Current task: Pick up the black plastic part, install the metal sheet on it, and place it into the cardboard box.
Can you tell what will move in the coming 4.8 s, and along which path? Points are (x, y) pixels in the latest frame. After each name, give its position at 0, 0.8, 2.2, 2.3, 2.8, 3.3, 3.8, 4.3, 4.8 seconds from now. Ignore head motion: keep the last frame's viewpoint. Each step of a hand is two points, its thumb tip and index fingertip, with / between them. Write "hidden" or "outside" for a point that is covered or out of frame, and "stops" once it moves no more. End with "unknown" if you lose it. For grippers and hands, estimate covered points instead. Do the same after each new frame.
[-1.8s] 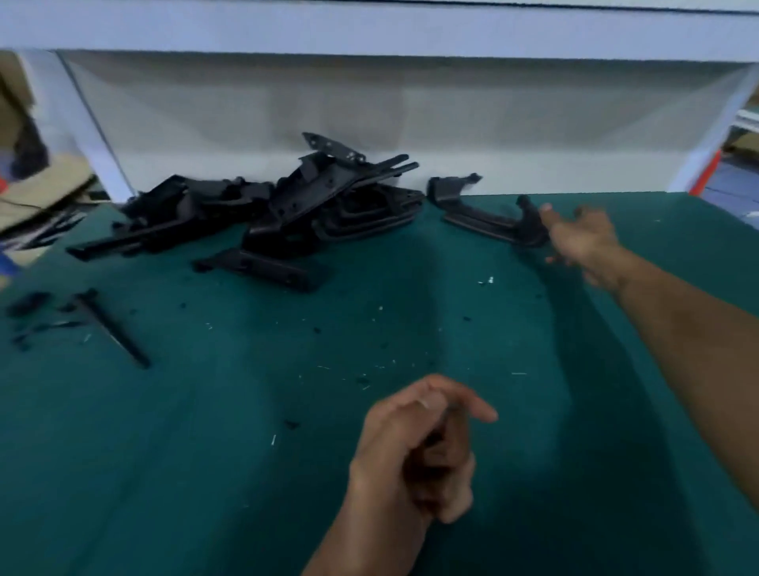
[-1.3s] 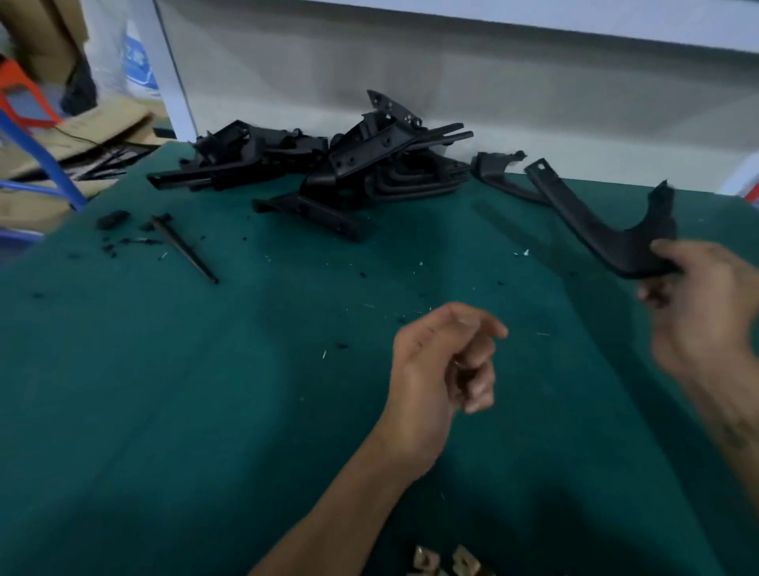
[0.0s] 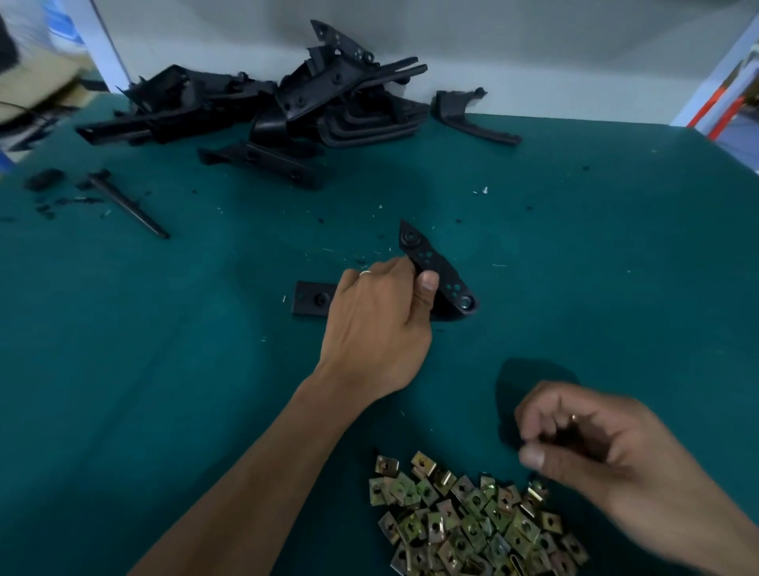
black plastic bracket: (436, 291) (418, 270) (426, 273) (427, 272) (425, 271) (407, 270) (415, 278) (418, 274) (415, 281)
brass metal clip: hidden (456, 244) (454, 275) (454, 274) (449, 280) (423, 274) (429, 272) stops
brass metal clip: hidden hidden hidden hidden hidden hidden hidden (420, 460) (433, 408)
left hand: (427, 262)/(419, 297) (400, 252)/(389, 288) (416, 263)/(410, 284) (414, 262)/(408, 285) (412, 263)/(413, 278) (383, 254)/(391, 279) (395, 252)/(389, 285) (392, 245)/(386, 280) (391, 248)/(380, 287)
right hand: (519, 465)/(530, 451) (458, 252)/(451, 232) (460, 257)/(455, 268) (456, 259)/(454, 273) (451, 265)/(450, 278) (416, 307)/(425, 285) (447, 313)/(447, 306) (417, 467)/(422, 460) (438, 400)/(429, 399)

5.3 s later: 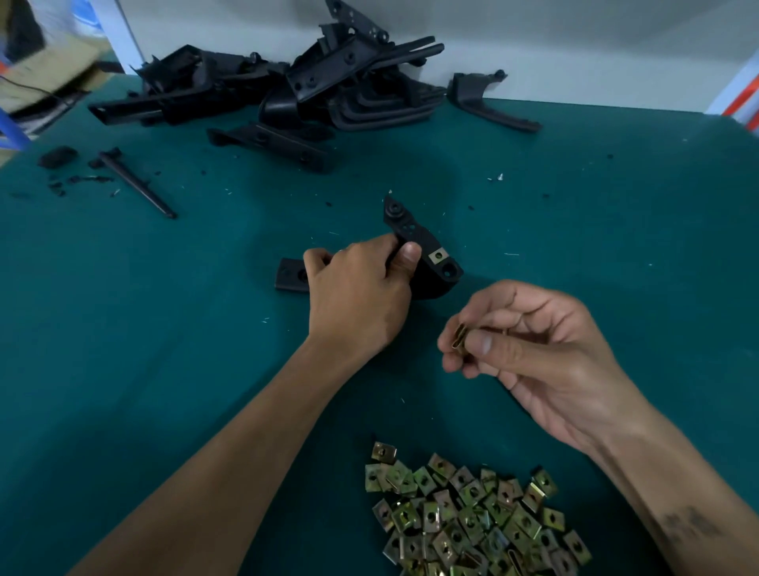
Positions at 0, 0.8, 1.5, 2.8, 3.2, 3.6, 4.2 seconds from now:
black plastic bracket: (426, 267) (427, 269) (419, 245) (454, 267) (456, 267) (455, 268) (434, 252)
brass metal clip: (439, 255) (440, 257) (431, 234) (467, 278) (471, 281) (469, 283) hidden
brass metal clip: (459, 338) (456, 337) (376, 363) (461, 234) (464, 233) (460, 237) (451, 238)
left hand: (402, 232)/(386, 277) (406, 235)/(393, 278) (396, 218)/(393, 267) (442, 257)/(421, 292) (448, 256)/(431, 292) (446, 260)/(434, 284) (439, 259)/(434, 284)
right hand: (468, 337)/(458, 317) (483, 343)/(474, 320) (380, 368)/(377, 351) (462, 241)/(469, 227) (464, 237)/(473, 224) (461, 240)/(466, 231) (447, 262)/(454, 227)

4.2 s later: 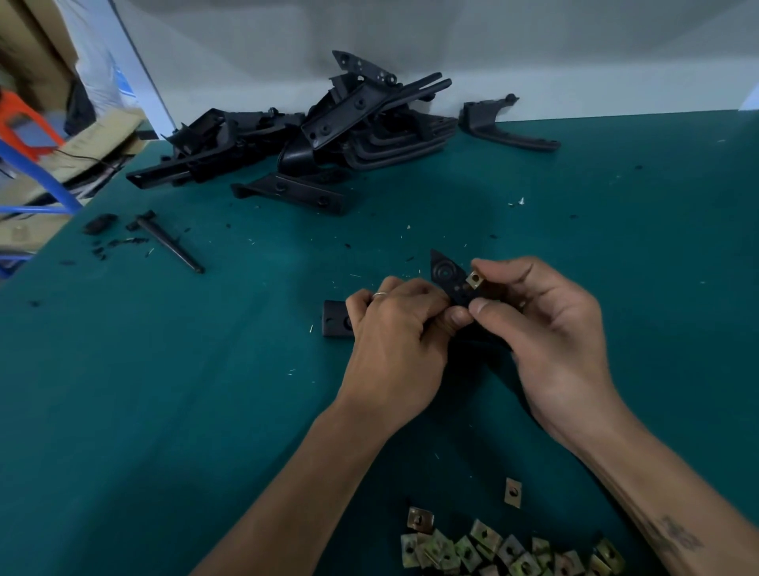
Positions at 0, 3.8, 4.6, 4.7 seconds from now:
black plastic bracket: (486, 127) (486, 127) (504, 127) (506, 141)
left hand: (464, 300)/(460, 324) (449, 296)/(462, 309) unknown

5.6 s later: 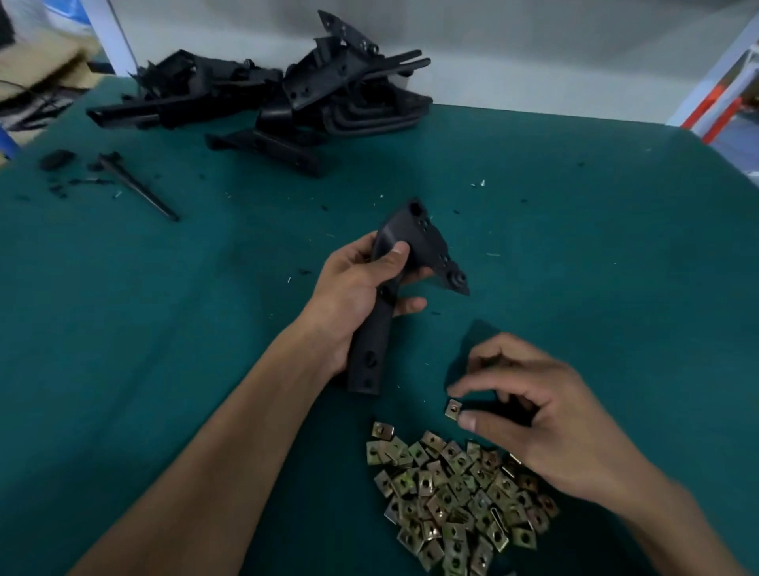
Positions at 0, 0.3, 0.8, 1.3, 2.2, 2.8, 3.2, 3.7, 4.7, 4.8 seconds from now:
black plastic bracket: (389, 271) (393, 273) (401, 269) (405, 264) (403, 269) (411, 275) (410, 291) (404, 294) (417, 289) (417, 289)
brass metal clip: (453, 409) (443, 408) (491, 273) (459, 261) (456, 268) (455, 278) (461, 287) stops
brass metal clip: hidden hidden hidden hidden hidden (523, 452) (523, 452) (507, 285) (479, 239) (474, 241)
left hand: (407, 246)/(416, 241) (413, 254)/(423, 251) (432, 269)/(427, 264) (434, 260)/(419, 260) (431, 260)/(416, 266) (430, 261)/(419, 275) (432, 250)/(422, 277) (433, 253)/(427, 281) (428, 258)/(427, 273) (429, 257)/(426, 274)
right hand: (457, 421)/(449, 398) (449, 410)/(442, 401) (490, 283)/(487, 263) (458, 264)/(457, 258) (455, 267)/(471, 274) (503, 275)/(491, 300) (535, 471)/(510, 438) (512, 291)/(512, 282) (484, 243)/(484, 238) (479, 243)/(478, 239)

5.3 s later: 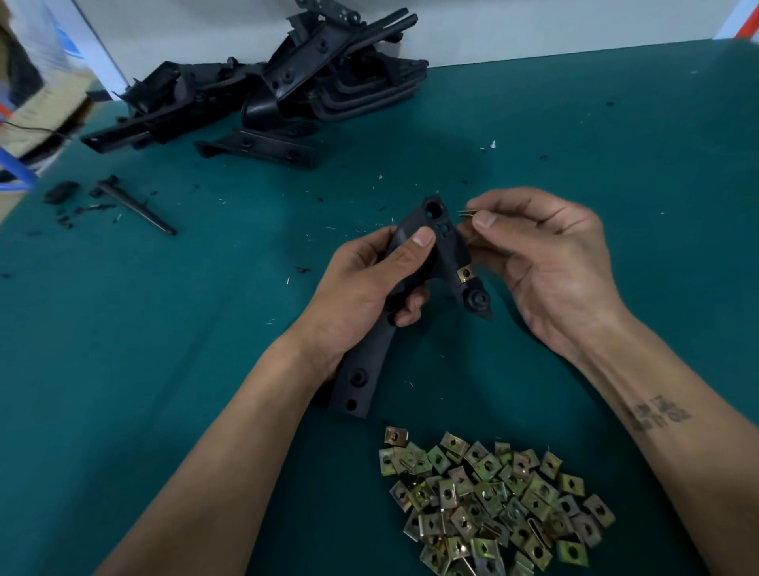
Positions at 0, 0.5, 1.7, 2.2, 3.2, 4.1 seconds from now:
black plastic bracket: (403, 276) (403, 276) (401, 279) (385, 261) outside outside
brass metal clip: (466, 273) (467, 274) (465, 275) (443, 238) hidden hidden
brass metal clip: (467, 215) (461, 220) (450, 224) (407, 201) hidden hidden
left hand: (427, 236)/(427, 254) (428, 236)/(428, 251) (423, 235)/(424, 265) (392, 212)/(416, 242) outside outside
right hand: (475, 224)/(474, 212) (466, 232)/(464, 212) (495, 217)/(462, 230) (476, 220)/(423, 214) outside outside

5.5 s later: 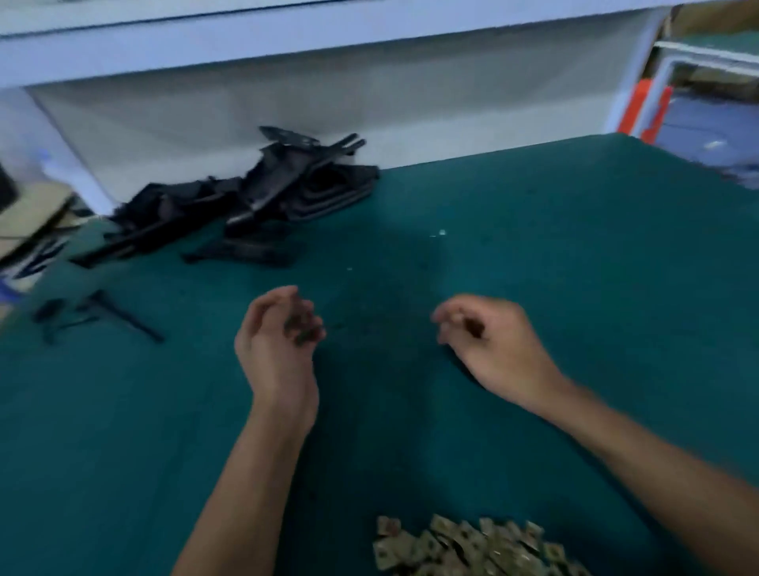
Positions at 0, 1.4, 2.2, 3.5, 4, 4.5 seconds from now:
black plastic bracket: (243, 251) (360, 303) (398, 329) (372, 318) (382, 317) (378, 313)
brass metal clip: hidden hidden (483, 414) (404, 309) (407, 312) (407, 304)
left hand: (297, 305)/(301, 299) (355, 296)/(366, 285) (382, 299)/(415, 331) (385, 315)/(365, 337) (389, 317)/(363, 335) (385, 312)/(362, 328)
right hand: (448, 329)/(435, 329) (491, 501)/(471, 487) (489, 412)/(482, 412) (409, 308)/(411, 297) (406, 314)/(411, 308) (414, 303)/(416, 299)

